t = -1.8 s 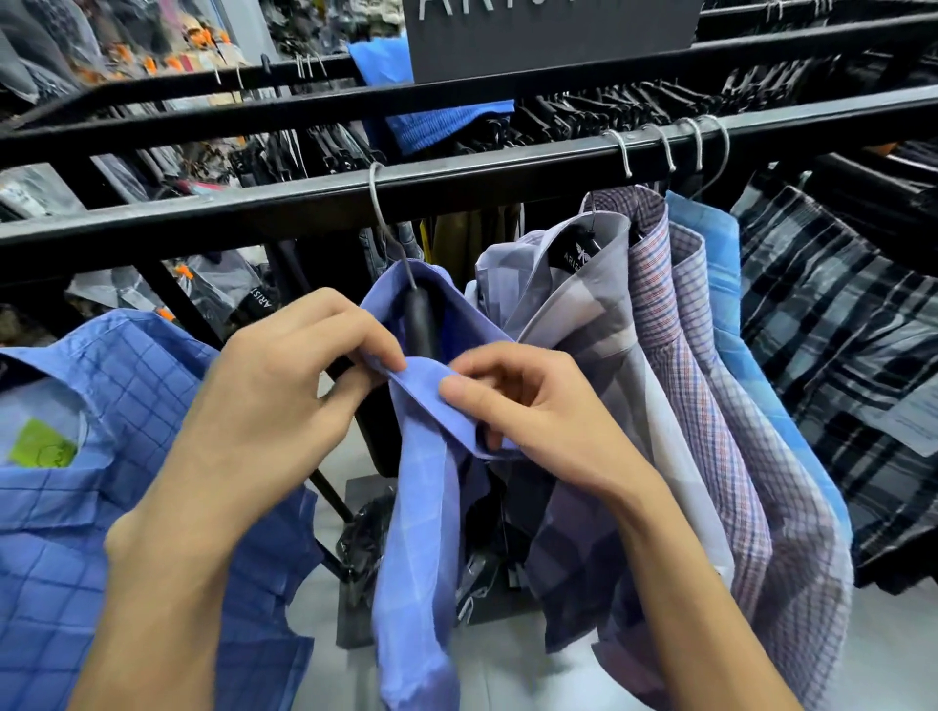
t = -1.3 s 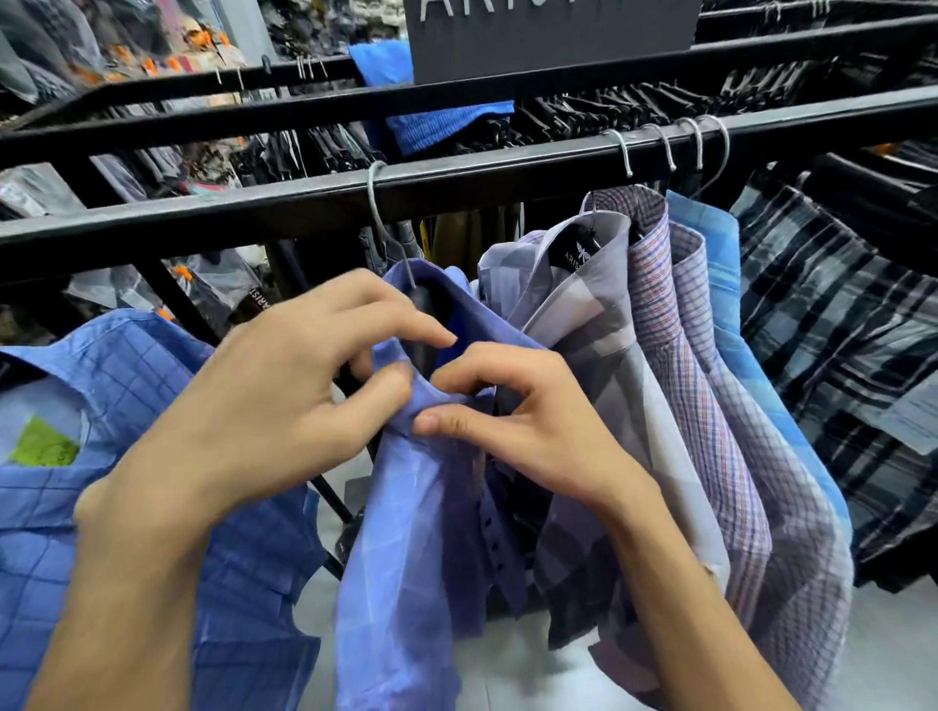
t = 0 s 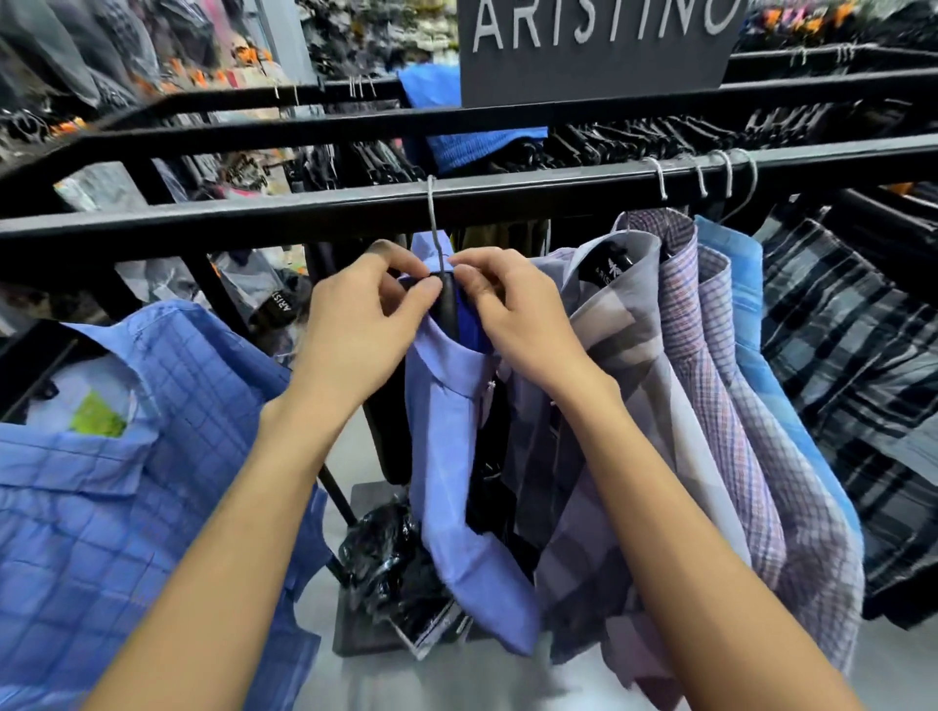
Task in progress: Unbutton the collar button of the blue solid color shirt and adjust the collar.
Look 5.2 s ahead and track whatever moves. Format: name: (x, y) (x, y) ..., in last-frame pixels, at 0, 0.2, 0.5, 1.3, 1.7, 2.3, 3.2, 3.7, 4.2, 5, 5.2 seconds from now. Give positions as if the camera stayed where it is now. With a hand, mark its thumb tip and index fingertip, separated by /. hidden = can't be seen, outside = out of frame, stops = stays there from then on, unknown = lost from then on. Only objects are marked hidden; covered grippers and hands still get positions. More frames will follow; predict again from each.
blue shirt on black hanger: (447, 454) (444, 461) (452, 468) (408, 485) (414, 495) (453, 476) (476, 472) (463, 463) (466, 470) (362, 509) (308, 523)
left hand: (431, 280)/(424, 276) (422, 275)/(423, 284) (421, 284)/(428, 295) (424, 290)/(452, 290) (417, 318)/(421, 314) (411, 325)/(409, 309) (410, 341)/(436, 375) (422, 325)/(431, 334) (446, 339)/(431, 362) (363, 381)/(348, 328) (304, 407)/(287, 349)
right hand: (465, 270)/(453, 262) (455, 265)/(451, 267) (430, 252)/(441, 286) (433, 240)/(449, 266) (450, 271)/(460, 292) (450, 316)/(452, 299) (468, 322)/(458, 309) (478, 307)/(454, 301) (470, 355)/(479, 361) (374, 351)/(369, 313) (305, 386)/(313, 326)

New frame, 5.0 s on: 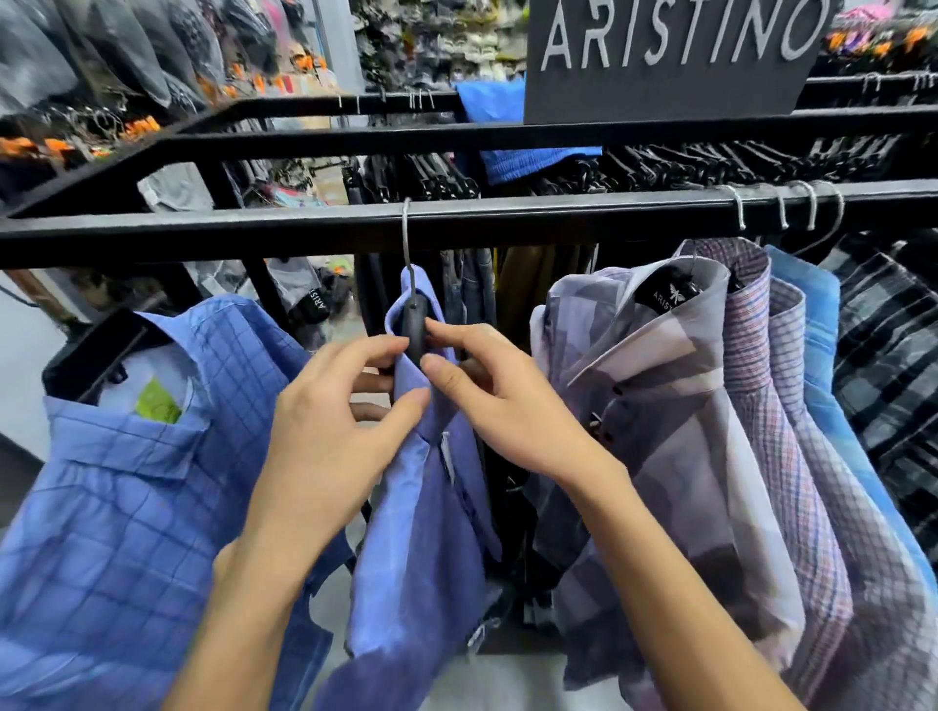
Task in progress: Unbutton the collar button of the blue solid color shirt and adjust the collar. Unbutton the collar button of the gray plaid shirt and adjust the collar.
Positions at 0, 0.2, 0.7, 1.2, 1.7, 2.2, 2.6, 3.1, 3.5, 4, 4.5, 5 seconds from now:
blue shirt on black hanger: (418, 520) (374, 526) (237, 575) (188, 551) (199, 556) (231, 577) (152, 517) stops
gray plaid shirt on black hanger: (674, 462) (674, 462) (674, 462) (674, 462) (674, 462) (674, 462) (674, 462) (674, 462) (667, 470) (505, 512) (402, 499) (410, 482)
left hand: (419, 391)/(409, 338) (361, 412)/(350, 354) (191, 428)/(174, 371) (110, 464)/(98, 410) (122, 533)/(101, 491) (205, 444)/(198, 402) (467, 409)/(476, 387) (719, 474)/(722, 464) (653, 472)/(662, 486) (491, 472)/(497, 492) (415, 394)/(402, 380) (430, 361)/(422, 328)
right hand: (431, 361)/(427, 323) (363, 391)/(372, 332) (204, 414)/(219, 342) (133, 412)/(148, 350) (122, 391)/(131, 400) (203, 408)/(178, 379) (513, 357)/(497, 329) (739, 434)/(736, 388) (679, 453)/(673, 404) (511, 470)/(503, 422) (452, 406)/(442, 376) (455, 337)/(440, 297)

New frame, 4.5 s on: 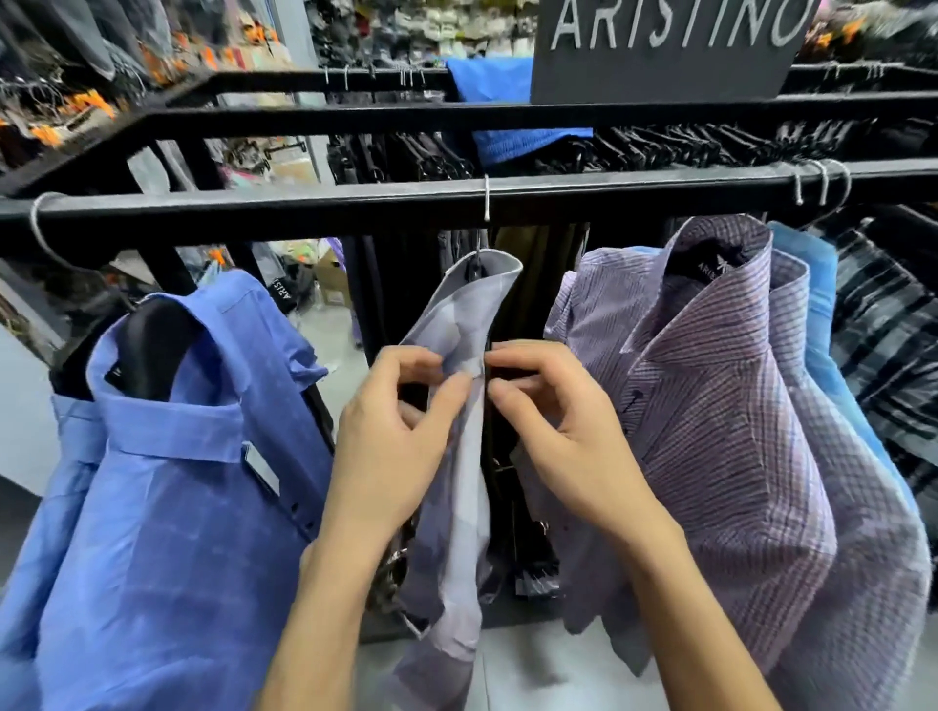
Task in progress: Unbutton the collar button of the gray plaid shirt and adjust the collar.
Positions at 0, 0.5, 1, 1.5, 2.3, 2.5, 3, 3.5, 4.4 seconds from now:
gray plaid shirt on black hanger: (454, 476) (461, 450) (464, 463) (500, 465) (497, 458) (496, 454) (522, 459) (516, 451) (518, 468)
left hand: (462, 374)/(445, 361) (473, 341)/(461, 308) (432, 341)/(437, 344) (445, 383)/(468, 364) (442, 396)/(463, 394) (453, 394)/(473, 381) (477, 382)/(487, 369) (474, 378)/(493, 380) (426, 267)/(435, 289)
right hand: (498, 383)/(486, 355) (495, 316)/(478, 277) (509, 323)/(505, 321) (505, 362)/(507, 372) (528, 343)/(536, 315) (540, 337)/(528, 312) (491, 363)/(488, 360) (485, 355)/(477, 351) (515, 267)/(499, 275)

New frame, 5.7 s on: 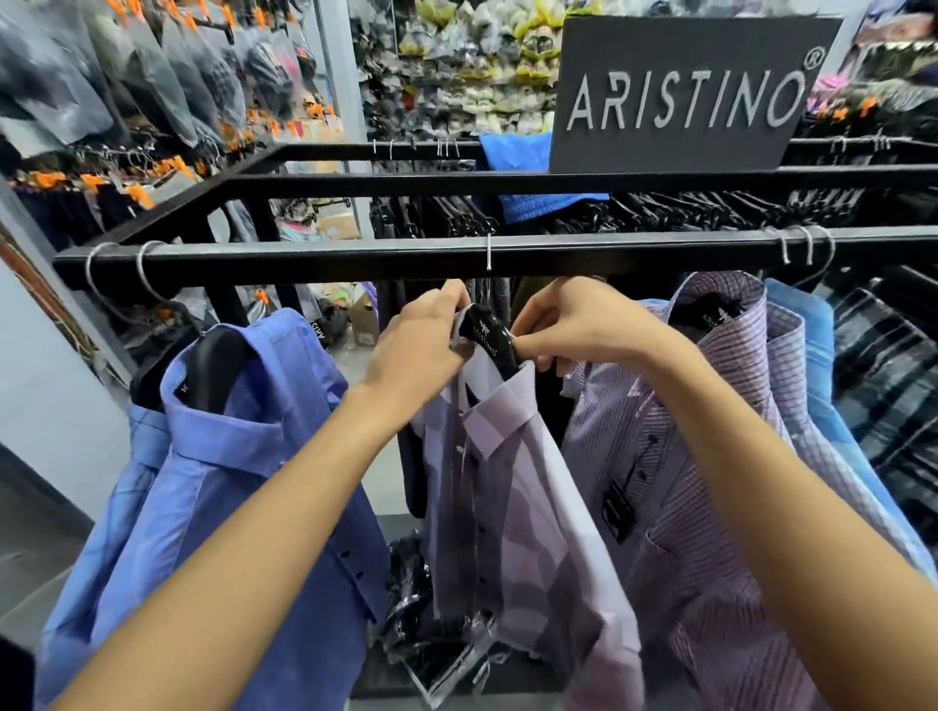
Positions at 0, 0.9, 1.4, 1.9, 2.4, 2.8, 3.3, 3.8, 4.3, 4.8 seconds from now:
gray plaid shirt on black hanger: (513, 506) (489, 501) (489, 510) (455, 488) (465, 469) (438, 490) (440, 492) (427, 480) (473, 480) (576, 485)
left hand: (478, 339)/(467, 314) (472, 315)/(469, 313) (521, 358)/(505, 357) (448, 352)/(435, 350) (473, 344)/(451, 354) (458, 341)/(442, 357) (463, 351)/(437, 363) (432, 345)/(423, 359) (439, 414)/(426, 387) (487, 420)/(511, 400)
right hand: (516, 345)/(515, 348) (537, 342)/(508, 362) (502, 361)/(506, 361) (497, 341)/(482, 345) (510, 341)/(504, 347) (509, 331)/(501, 347) (492, 351)/(502, 352) (497, 343)/(496, 341) (496, 352)/(512, 341) (557, 375)/(545, 323)

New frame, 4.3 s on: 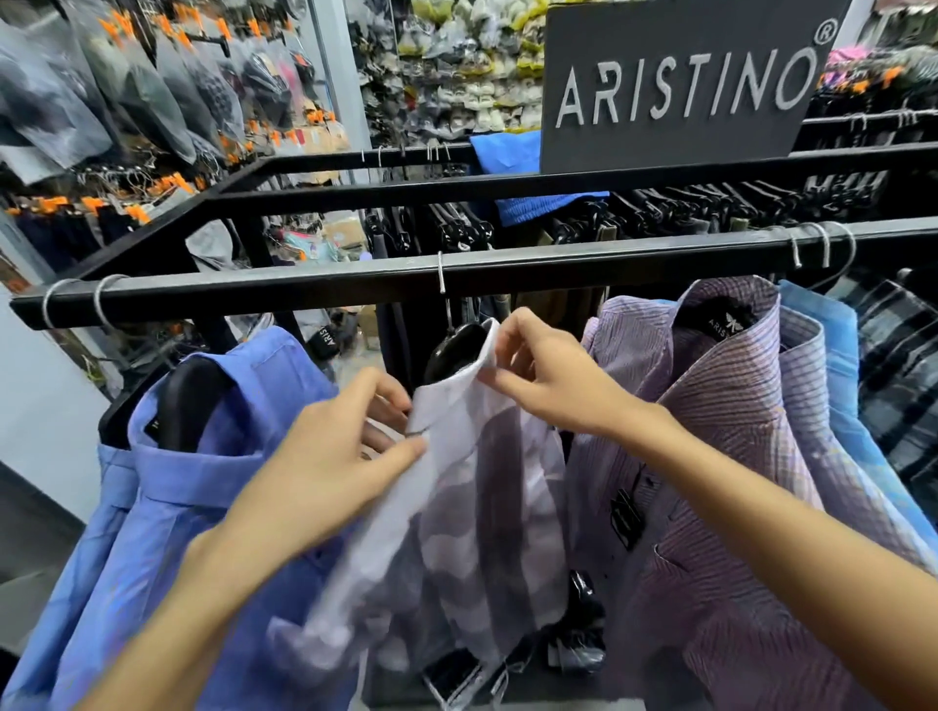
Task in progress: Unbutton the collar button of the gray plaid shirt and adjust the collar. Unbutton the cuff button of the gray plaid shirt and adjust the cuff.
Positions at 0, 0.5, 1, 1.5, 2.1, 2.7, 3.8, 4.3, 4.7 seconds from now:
gray plaid shirt on black hanger: (462, 513) (573, 516) (577, 513) (628, 502) (627, 513) (609, 511) (528, 507) stops
left hand: (423, 443)/(407, 416) (477, 445)/(502, 424) (418, 418)/(415, 357) (427, 450)/(428, 460) (389, 543)/(406, 534) (398, 555)/(388, 552) (405, 548)/(393, 520) (380, 530)/(384, 532) (384, 528)/(386, 521)
right hand: (486, 370)/(503, 359) (551, 396)/(535, 339) (615, 377)/(609, 346) (453, 468)/(447, 447) (400, 541)/(388, 523) (422, 538)/(416, 526) (404, 524)/(398, 501) (393, 537)/(393, 520) (420, 512)/(415, 512)

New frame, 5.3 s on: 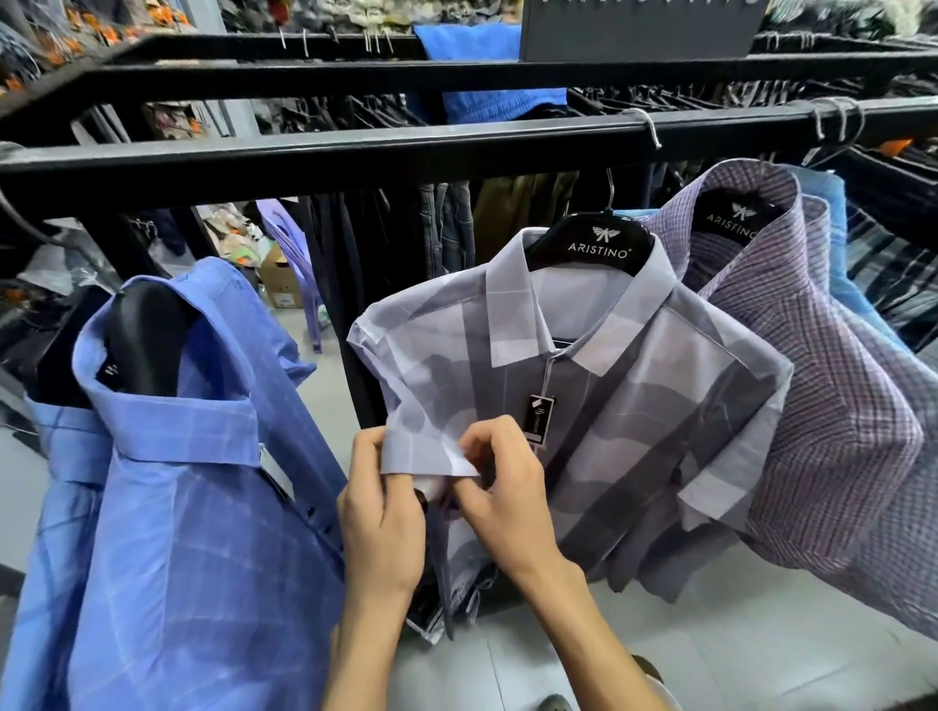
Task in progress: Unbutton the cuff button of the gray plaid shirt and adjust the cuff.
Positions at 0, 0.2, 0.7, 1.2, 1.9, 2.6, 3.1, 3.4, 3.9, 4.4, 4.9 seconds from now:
gray plaid shirt on black hanger: (572, 410) (568, 407) (564, 404) (561, 402) (573, 387) (586, 418) (532, 450) (538, 526) (646, 635) (662, 593) (586, 492)
left hand: (399, 436)/(413, 442) (366, 456)/(412, 444) (418, 497)/(428, 475) (341, 494)/(370, 482) (505, 262)/(511, 228) (522, 282)/(528, 234) (500, 359)/(485, 345) (527, 409)/(501, 414) (677, 288)/(713, 333) (678, 218)/(679, 215) (580, 30)/outside
right hand: (461, 469)/(463, 453) (445, 494)/(446, 493) (466, 460)/(466, 449) (445, 506)/(436, 499) (658, 291)/(678, 257) (593, 310)/(596, 304) (591, 343)/(597, 314) (511, 441)/(500, 422) (600, 491)/(535, 473) (600, 388)/(555, 375) (518, 234)/(493, 266)

